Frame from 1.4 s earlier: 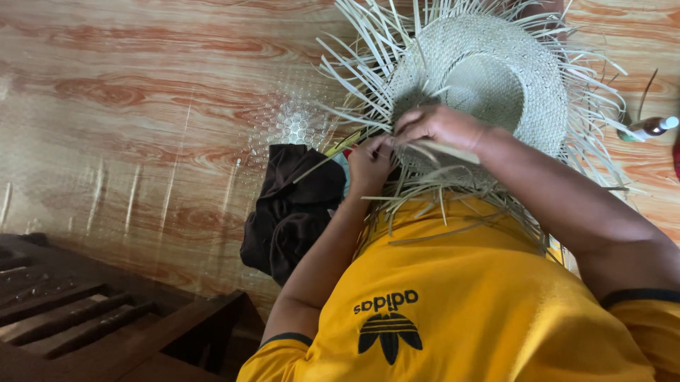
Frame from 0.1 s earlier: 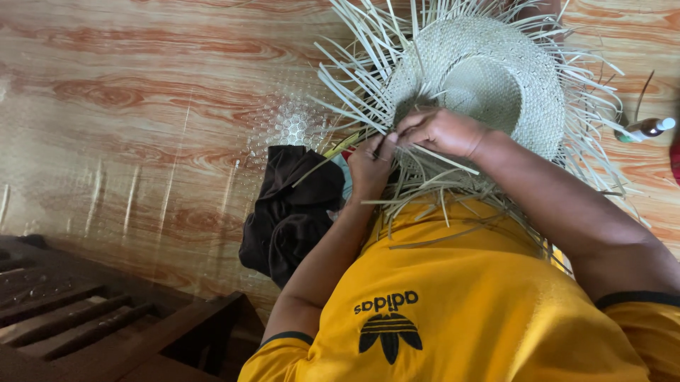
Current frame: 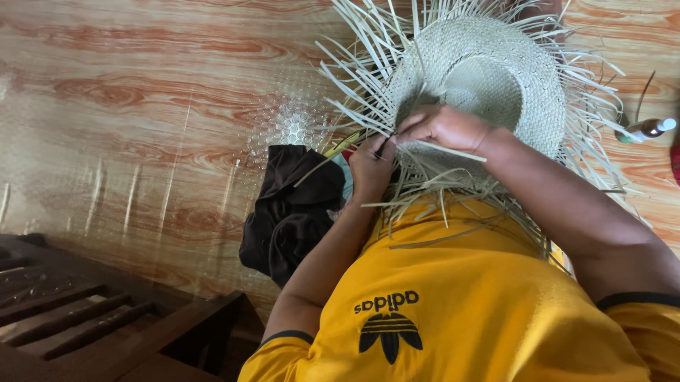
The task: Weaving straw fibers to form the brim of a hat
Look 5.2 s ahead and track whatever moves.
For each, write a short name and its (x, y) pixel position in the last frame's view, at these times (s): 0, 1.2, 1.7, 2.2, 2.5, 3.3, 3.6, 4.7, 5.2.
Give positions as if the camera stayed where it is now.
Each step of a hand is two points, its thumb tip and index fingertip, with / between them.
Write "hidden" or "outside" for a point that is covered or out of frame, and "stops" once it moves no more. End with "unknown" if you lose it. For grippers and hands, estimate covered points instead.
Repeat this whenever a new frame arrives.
left hand: (392, 138)/(388, 135) (399, 140)/(390, 141) (393, 139)/(389, 140) (380, 127)/(386, 147) (393, 133)/(391, 139) (388, 136)/(387, 138) stops
right hand: (409, 143)/(401, 143) (399, 132)/(393, 136) (395, 130)/(397, 132) (397, 151)/(398, 145) (395, 158)/(400, 147) (397, 128)/(398, 121) (412, 131)/(410, 132) (384, 131)/(383, 132) (393, 135)/(392, 136)

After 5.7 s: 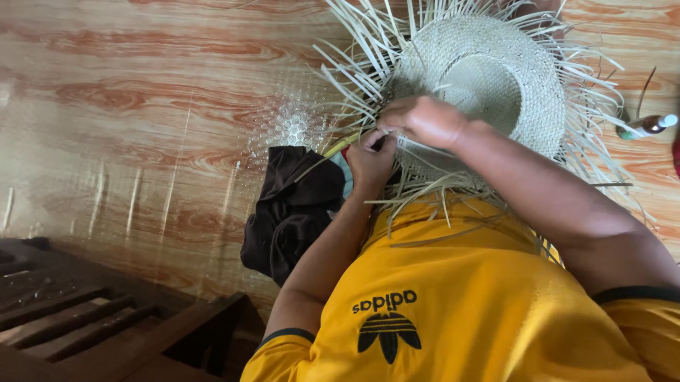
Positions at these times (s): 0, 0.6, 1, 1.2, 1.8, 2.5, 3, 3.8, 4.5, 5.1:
left hand: (394, 136)/(388, 130) (391, 129)/(386, 132) (397, 137)/(384, 135) (396, 137)/(385, 135) (397, 135)/(390, 136) (399, 138)/(389, 142) (392, 132)/(390, 132) (381, 143)/(385, 140) stops
right hand: (386, 134)/(385, 134) (404, 141)/(399, 143) (397, 132)/(395, 135) (397, 129)/(400, 132) (382, 111)/(397, 122) (402, 133)/(395, 128) (394, 152)/(398, 140) (400, 151)/(403, 141) (407, 153)/(401, 152) (400, 138)/(406, 154)

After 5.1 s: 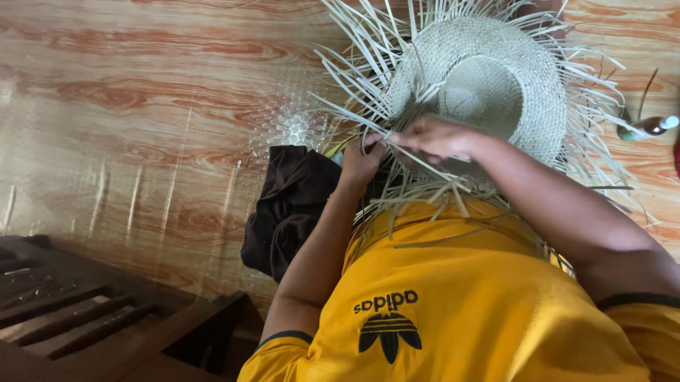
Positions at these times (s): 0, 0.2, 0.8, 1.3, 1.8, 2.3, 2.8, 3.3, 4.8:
right hand: (400, 138)/(406, 154) (394, 150)/(396, 147) (399, 127)/(404, 122) (409, 148)/(406, 133) (381, 140)/(385, 136) (404, 152)/(395, 148) (384, 137)/(383, 130) (401, 139)/(400, 139) (416, 150)/(409, 151)

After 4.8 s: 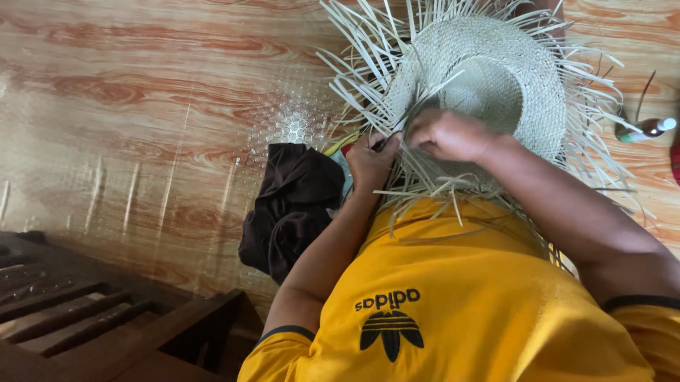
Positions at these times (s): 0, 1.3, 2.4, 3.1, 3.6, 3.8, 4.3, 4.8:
left hand: (396, 137)/(383, 137) (394, 134)/(386, 136) (389, 139)/(386, 132) (378, 135)/(381, 142) (387, 133)/(384, 132) (387, 132)/(382, 129) (384, 136)/(384, 131) (389, 139)/(385, 136)
right hand: (418, 149)/(411, 151) (400, 110)/(414, 140) (396, 151)/(395, 144) (395, 128)/(396, 123) (405, 141)/(402, 133) (406, 148)/(398, 129) (397, 146)/(387, 146) (378, 128)/(385, 130)

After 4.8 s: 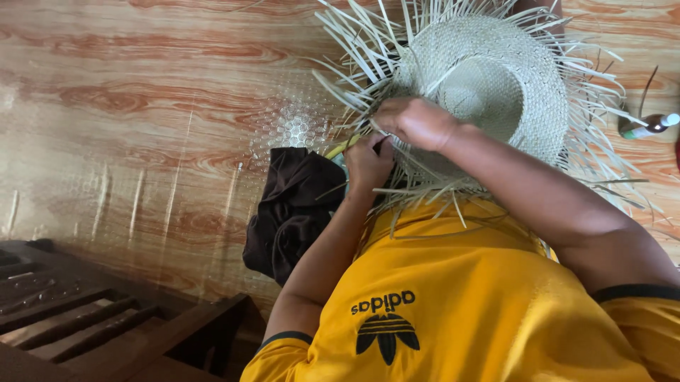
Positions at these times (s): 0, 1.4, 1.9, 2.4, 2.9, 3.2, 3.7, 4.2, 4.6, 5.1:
right hand: (377, 130)/(385, 131) (392, 136)/(387, 126) (408, 146)/(403, 144) (393, 134)/(396, 138) (391, 135)/(396, 133) (397, 149)/(395, 149) (392, 159)/(402, 153) (394, 150)/(396, 139) (398, 136)/(393, 137) (398, 123)/(397, 119)

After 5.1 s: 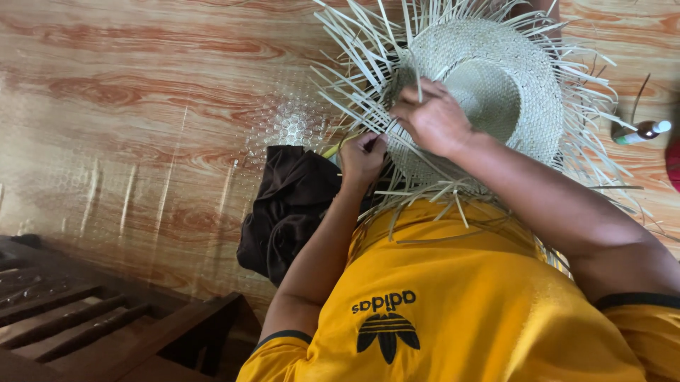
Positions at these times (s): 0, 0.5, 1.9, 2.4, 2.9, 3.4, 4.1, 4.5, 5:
left hand: (384, 138)/(385, 139) (386, 140)/(384, 139) (383, 136)/(379, 132) (387, 132)/(383, 128) (389, 131)/(383, 130) (392, 138)/(381, 136) (389, 134)/(381, 132) (363, 142)/(361, 135) (386, 142)/(385, 135)
right hand: (397, 123)/(396, 119) (390, 140)/(392, 138) (401, 142)/(395, 142) (385, 128)/(383, 127) (412, 150)/(405, 152) (392, 133)/(389, 134) (403, 104)/(402, 113) (392, 157)/(398, 149) (390, 157)/(396, 146)

